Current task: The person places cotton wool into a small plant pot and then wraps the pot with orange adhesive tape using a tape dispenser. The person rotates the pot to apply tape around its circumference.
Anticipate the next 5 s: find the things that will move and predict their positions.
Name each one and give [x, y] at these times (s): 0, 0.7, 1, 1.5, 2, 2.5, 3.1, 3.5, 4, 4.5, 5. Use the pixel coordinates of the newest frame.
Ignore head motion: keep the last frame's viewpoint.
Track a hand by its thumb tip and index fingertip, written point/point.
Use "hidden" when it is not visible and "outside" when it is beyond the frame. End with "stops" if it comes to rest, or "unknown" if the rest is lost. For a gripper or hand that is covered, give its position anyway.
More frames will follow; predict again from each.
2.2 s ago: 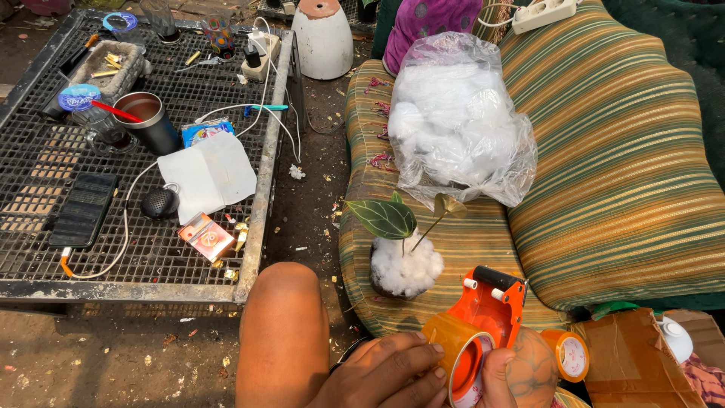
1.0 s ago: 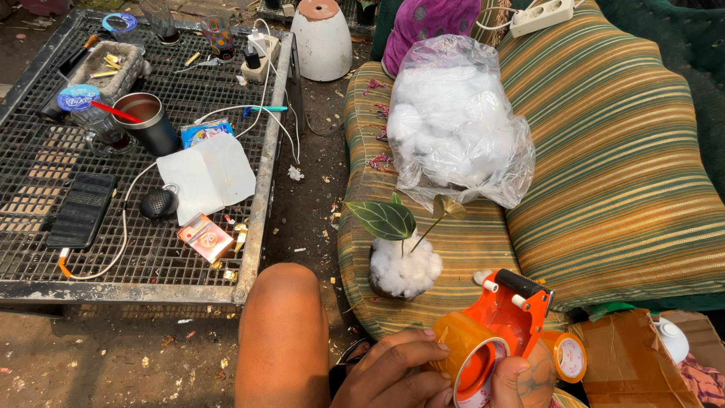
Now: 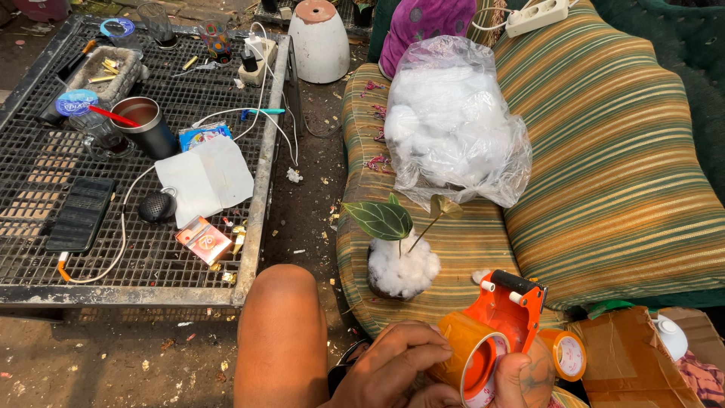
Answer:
orange tape dispenser with tape roll: [489, 335] [447, 344] [414, 364] [413, 388] [413, 389] [412, 392] [415, 391] [415, 391] [414, 393] stops
left hand: [455, 393]/[441, 357] [437, 374]/[416, 344] [411, 388]/[396, 360] [415, 400]/[411, 378] [414, 399]/[409, 381] [411, 394]/[411, 373] [415, 405]/[416, 378] [413, 405]/[419, 374] [412, 398]/[416, 372] [416, 402]/[418, 379] [420, 400]/[420, 379]
right hand: [531, 354]/[465, 325] [531, 359]/[495, 317] [486, 400]/[479, 346] [450, 394]/[441, 371] [452, 393]/[453, 384] [454, 378]/[463, 376] [459, 394]/[463, 383] [460, 388]/[463, 378] [459, 395]/[467, 382] [463, 406]/[464, 397] [456, 407]/[456, 398]

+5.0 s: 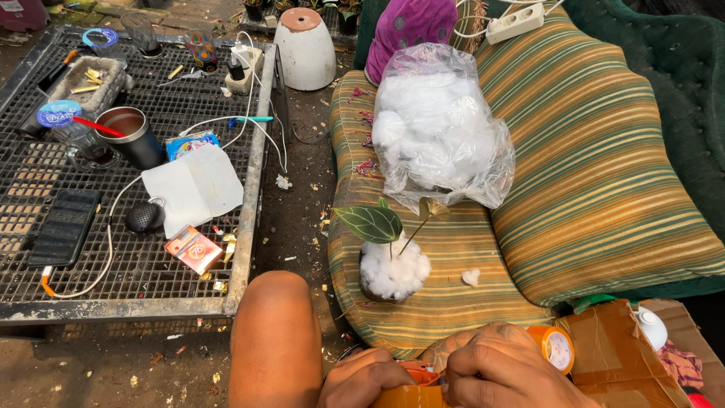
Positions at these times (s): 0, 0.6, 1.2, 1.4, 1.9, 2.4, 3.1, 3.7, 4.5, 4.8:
left hand: [416, 392]/[415, 371] [414, 393]/[413, 373] [416, 399]/[414, 383] [414, 399]/[412, 383] [408, 393]/[401, 373] [409, 394]/[403, 382] [409, 394]/[401, 380] [413, 399]/[406, 378] [377, 391]/[414, 377] outside/[419, 375]
right hand: [451, 396]/[451, 387] [468, 384]/[465, 383] outside/[468, 401] [460, 403]/[468, 392] [456, 398]/[453, 384] outside/[449, 398] [457, 407]/[460, 387] outside/[437, 405] outside/[449, 383] outside

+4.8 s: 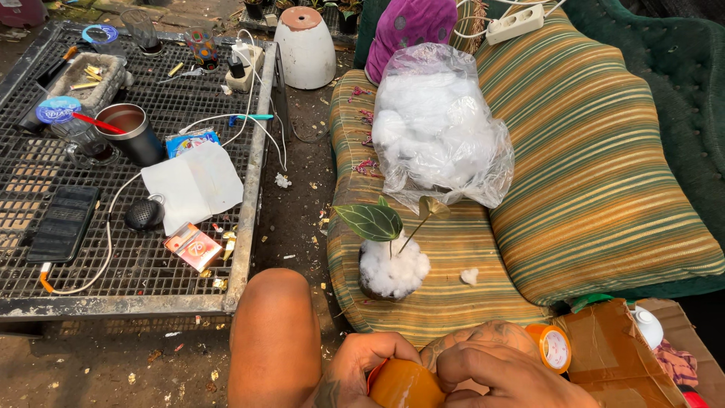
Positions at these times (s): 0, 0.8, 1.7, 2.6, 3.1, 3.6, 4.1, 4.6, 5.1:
orange tape dispenser with tape roll: [403, 385] [390, 385] [360, 351] [370, 349] [381, 356] [396, 359] [399, 359] [370, 342] [362, 332]
left hand: [406, 407]/[417, 373] [389, 403]/[405, 371] [361, 325]/[371, 303] [370, 334]/[379, 301] [378, 341]/[379, 322] [378, 342]/[379, 320] [367, 340]/[365, 320] [334, 319]/[353, 292] [323, 304]/[335, 279]
right hand: outside/[460, 407] outside [389, 322]/[394, 318] [417, 304]/[431, 298] [444, 309]/[469, 306] [508, 305]/[479, 309] [520, 310]/[533, 311] [496, 317]/[519, 319] [509, 347]/[514, 346]

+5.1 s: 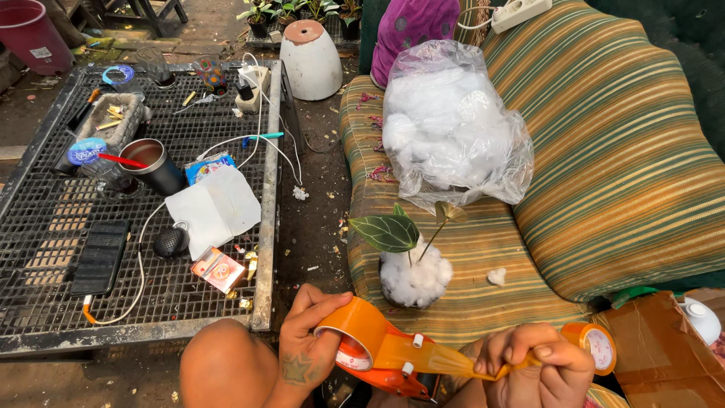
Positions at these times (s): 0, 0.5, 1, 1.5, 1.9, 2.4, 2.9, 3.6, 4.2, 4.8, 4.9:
orange tape dispenser with tape roll: [378, 349] [342, 345] [396, 358] [430, 351] [451, 367] [472, 343] [469, 330] [479, 306] [492, 292] stops
left hand: [339, 320]/[349, 294] [319, 330]/[304, 317] [357, 308]/[363, 297] [407, 388]/[375, 329] [372, 343]/[392, 339] [350, 327]/[402, 315] [384, 305]/[393, 303] [382, 279]/[390, 284] [348, 259]/[354, 269] stops
right hand: [534, 360]/[540, 358] outside/[485, 383] [401, 370]/[406, 329] [451, 384]/[455, 334] [481, 401]/[466, 347] [500, 372]/[489, 319] [486, 355]/[485, 304] [497, 327]/[490, 284] [509, 312]/[501, 273] [503, 310]/[496, 272] [501, 310]/[496, 273]

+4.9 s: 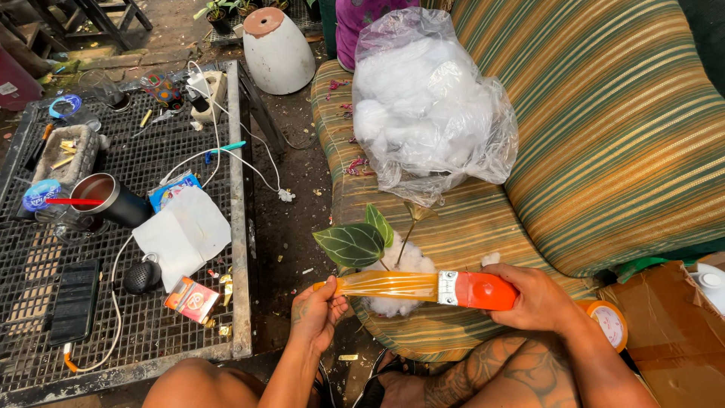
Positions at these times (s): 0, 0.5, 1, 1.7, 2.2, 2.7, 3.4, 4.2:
orange tape dispenser with tape roll: [477, 290] [473, 290] [464, 288] [462, 289] [467, 290] [470, 295] [489, 295] [453, 292]
left hand: [332, 276]/[336, 285] [337, 280]/[337, 289] [354, 279]/[363, 285] [354, 290]/[353, 276] [431, 314]/[437, 285] [411, 311]/[424, 278] stops
right hand: [494, 310]/[484, 269] [489, 311]/[477, 270] [475, 311]/[465, 272] [473, 313]/[464, 277] [474, 315]/[471, 275] [480, 319]/[475, 280] [508, 317]/[495, 281] [464, 309]/[460, 285]

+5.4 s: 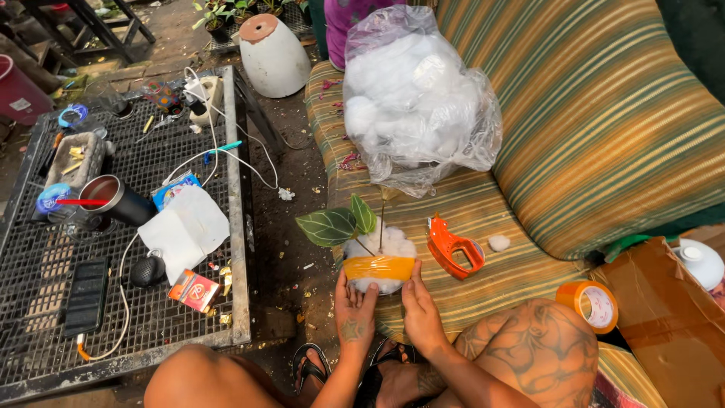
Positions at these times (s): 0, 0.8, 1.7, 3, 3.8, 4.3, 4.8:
orange tape dispenser with tape roll: [454, 248] [446, 244] [429, 362] [445, 294] [443, 293] stops
left hand: [374, 286]/[343, 265] [362, 291]/[332, 272] [374, 377]/[379, 362] [341, 280]/[349, 285] [337, 291]/[326, 279] [358, 279]/[338, 256] [417, 286]/[357, 246]
right hand: [408, 281]/[416, 260] [434, 262]/[453, 254] [480, 367]/[458, 351] [470, 310]/[448, 269] [466, 310]/[446, 268] stops

